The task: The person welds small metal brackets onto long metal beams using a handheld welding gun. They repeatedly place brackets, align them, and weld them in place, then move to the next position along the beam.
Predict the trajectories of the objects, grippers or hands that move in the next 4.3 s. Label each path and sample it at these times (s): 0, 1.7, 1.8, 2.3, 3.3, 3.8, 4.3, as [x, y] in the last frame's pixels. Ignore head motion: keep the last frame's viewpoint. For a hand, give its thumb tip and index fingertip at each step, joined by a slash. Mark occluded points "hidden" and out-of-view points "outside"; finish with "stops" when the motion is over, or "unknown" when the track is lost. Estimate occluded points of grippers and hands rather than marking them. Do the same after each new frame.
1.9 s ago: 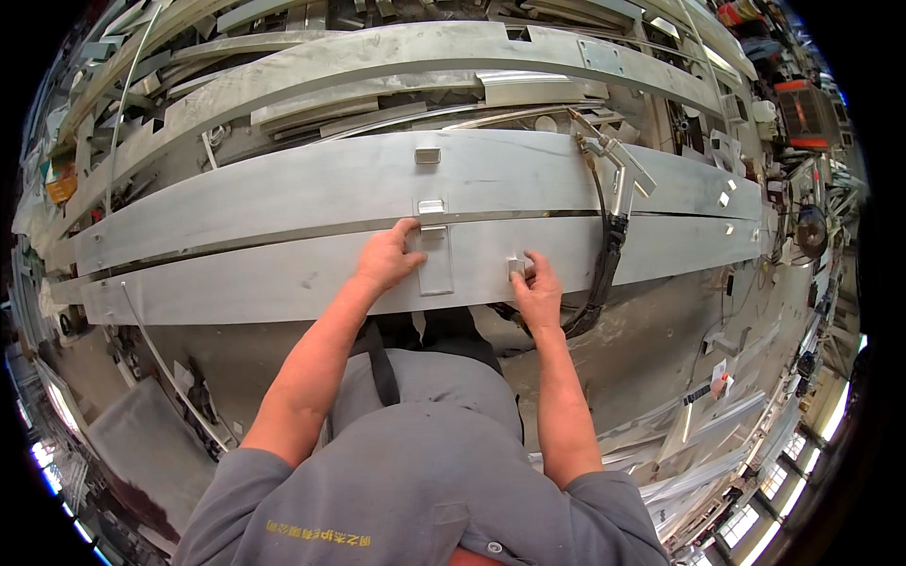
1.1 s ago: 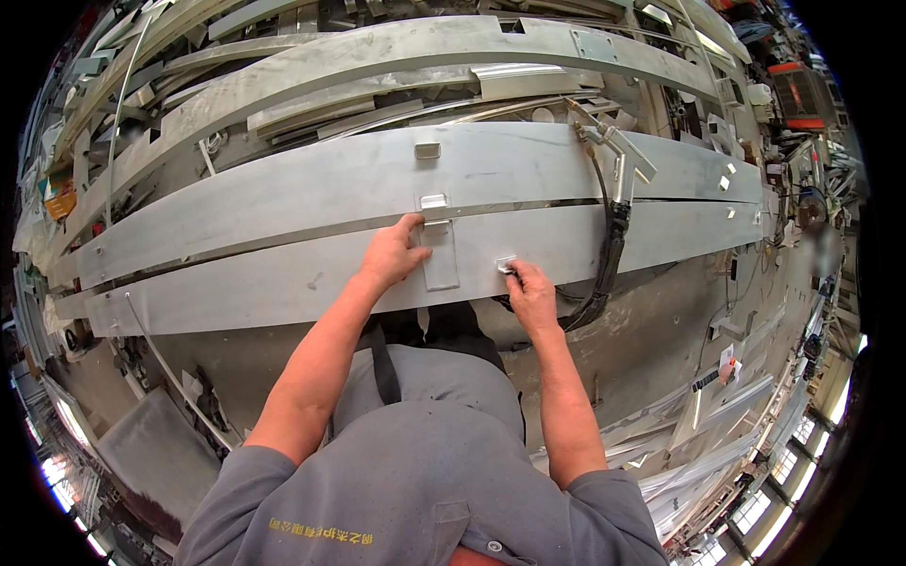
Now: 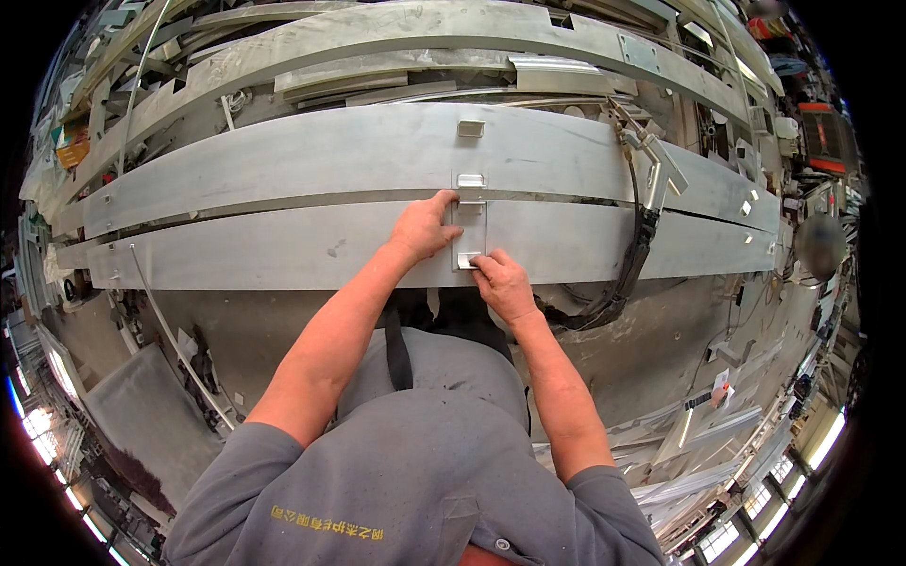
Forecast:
handheld welding gun: [660, 160] [660, 160] [660, 160] [660, 160] [656, 164] [638, 203] [600, 357]
left hand: [457, 231]/[454, 200] [459, 267]/[460, 265] [457, 266]/[462, 263] [457, 267]/[461, 264] [452, 267]/[458, 265] [450, 266]/[456, 264] [459, 260]/[462, 259]
right hand: [476, 270]/[476, 262] [483, 267]/[482, 259] [482, 267]/[482, 259] [481, 265]/[482, 259] [647, 195]/[656, 203] [622, 242]/[621, 219] [570, 375]/[568, 350]

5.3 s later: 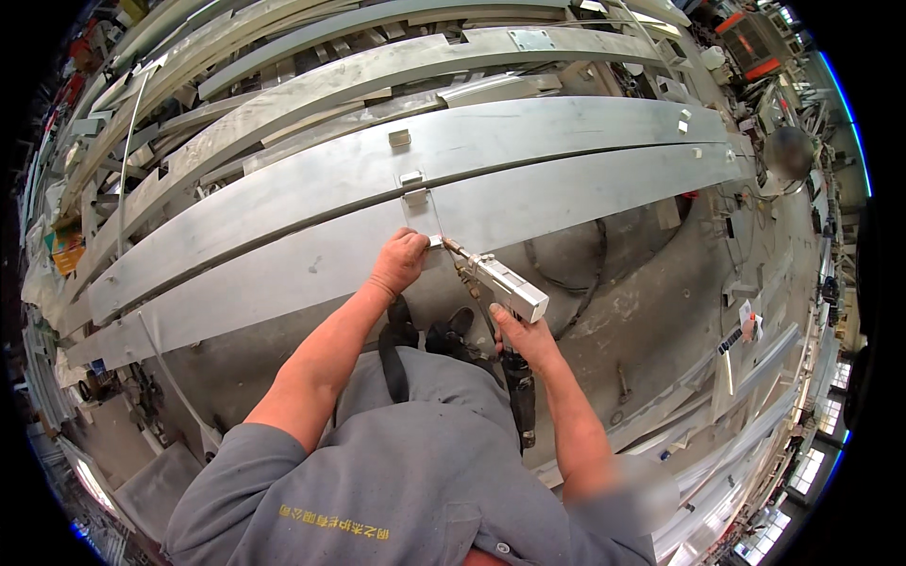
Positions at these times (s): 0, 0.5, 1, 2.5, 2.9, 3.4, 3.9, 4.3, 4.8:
handheld welding gun: [503, 284] [504, 281] [506, 284] [458, 331] [354, 324] [373, 311] stops
left hand: [423, 249]/[426, 245] [425, 252]/[424, 249] [429, 254]/[427, 249] [383, 286]/[375, 295] [375, 358]/[373, 334] [389, 317]/[384, 313] stops
right hand: [491, 309]/[493, 307] [492, 305]/[493, 298] [493, 307]/[494, 302] [452, 370]/[457, 347] [385, 379]/[389, 332] [380, 354]/[402, 330] [377, 351]/[401, 333] stops

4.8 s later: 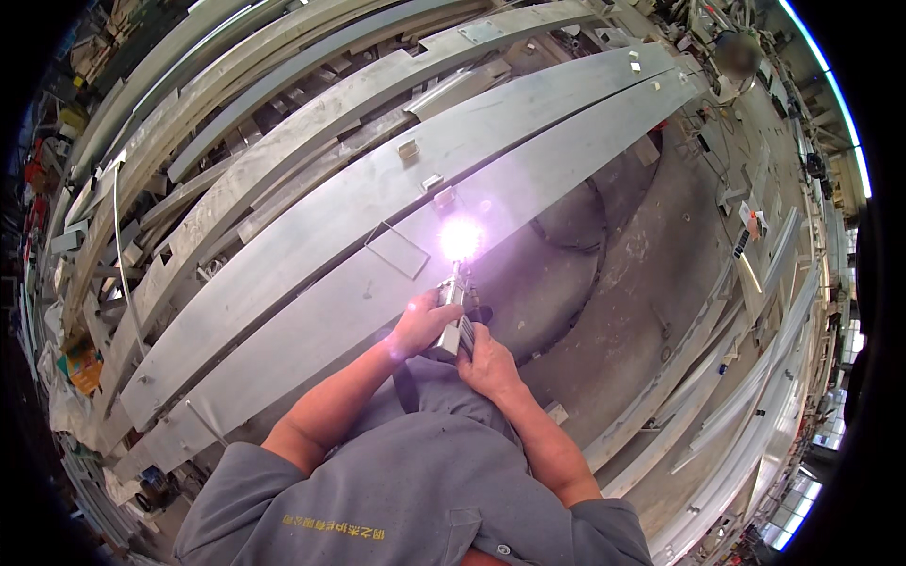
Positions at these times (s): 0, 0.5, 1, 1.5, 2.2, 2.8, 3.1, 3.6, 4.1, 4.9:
handheld welding gun: [453, 308] [450, 311] [448, 309] [450, 307] [472, 322] [591, 207] [570, 222] [552, 216] [554, 218] [557, 223]
left hand: [457, 308]/[448, 311] [454, 309]/[447, 309] [454, 307]/[447, 307] [456, 305]/[450, 305] [466, 310]/[462, 317] [623, 358]/[610, 365] [391, 294]/[366, 284] [369, 295]/[336, 287] stops
right hand: [457, 349]/[474, 332] [454, 348]/[471, 327] [455, 345]/[472, 330] [456, 345]/[473, 329] [480, 362]/[492, 334] [619, 230]/[580, 239] [590, 234]/[561, 250] [571, 227]/[549, 248] [571, 230]/[554, 250] [574, 234]/[555, 258]

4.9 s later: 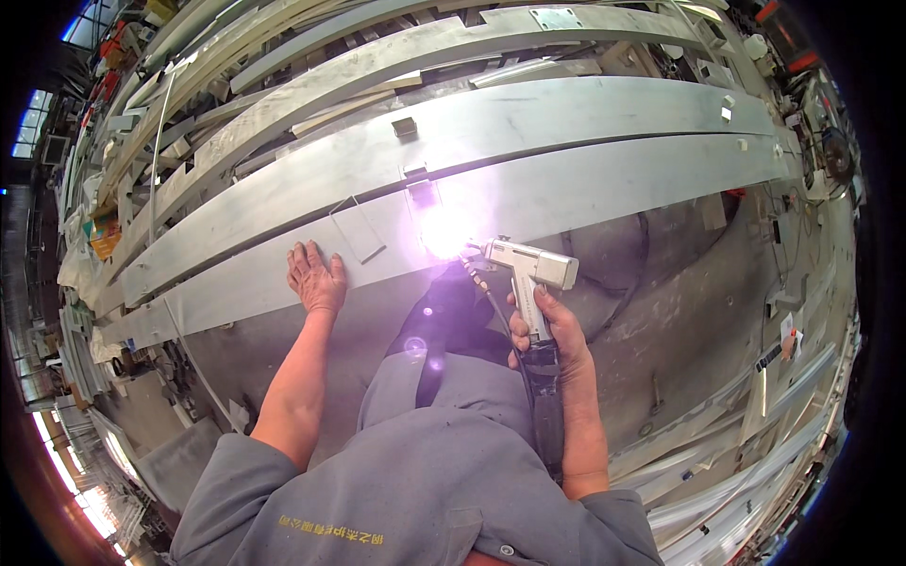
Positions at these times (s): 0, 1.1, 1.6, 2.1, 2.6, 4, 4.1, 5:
handheld welding gun: [529, 263] [529, 258] [528, 259] [530, 265] [522, 208] [512, 202] [511, 203] [516, 209]
right hand: [543, 285]/[512, 301] [543, 280]/[511, 296] [540, 279]/[512, 295] [544, 287]/[511, 300] [541, 226]/[503, 246] [527, 220]/[499, 242] [527, 221]/[499, 243] [534, 226]/[494, 243]

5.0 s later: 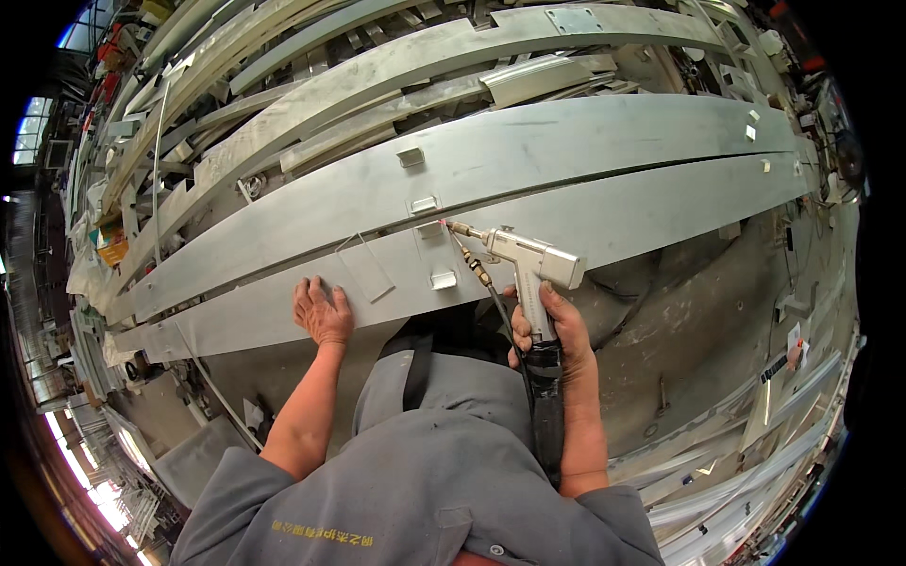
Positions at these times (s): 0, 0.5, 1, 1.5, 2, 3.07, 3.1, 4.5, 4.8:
handheld welding gun: [532, 258] [530, 254] [529, 255] [534, 273] [380, 302] [367, 294] stops
left hand: [338, 290]/[317, 277] [340, 291]/[318, 278] [340, 291]/[317, 277] [338, 288]/[317, 275] [348, 286]/[325, 272] [361, 292]/[336, 273] [361, 292]/[336, 272] unknown
right hand: [550, 279]/[507, 292] [545, 275]/[510, 294] [543, 277]/[512, 294] [549, 299]/[511, 306] [389, 356]/[409, 330] [364, 340]/[405, 328] stops

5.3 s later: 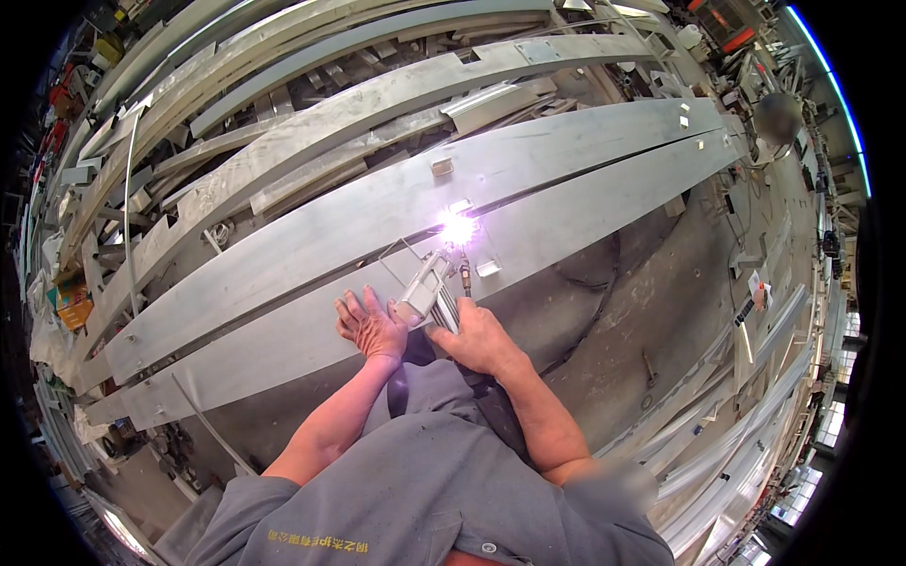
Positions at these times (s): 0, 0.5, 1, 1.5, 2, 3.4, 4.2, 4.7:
handheld welding gun: [426, 286] [450, 285] [742, 288] [527, 313] [490, 307] [494, 308] [500, 306] [501, 306]
right hand: [434, 329]/[461, 317] [448, 343]/[466, 316] [609, 334]/[663, 246] [499, 314]/[495, 317] [454, 310]/[452, 311] [455, 315]/[455, 316] [465, 309]/[463, 311] [464, 308]/[465, 310]

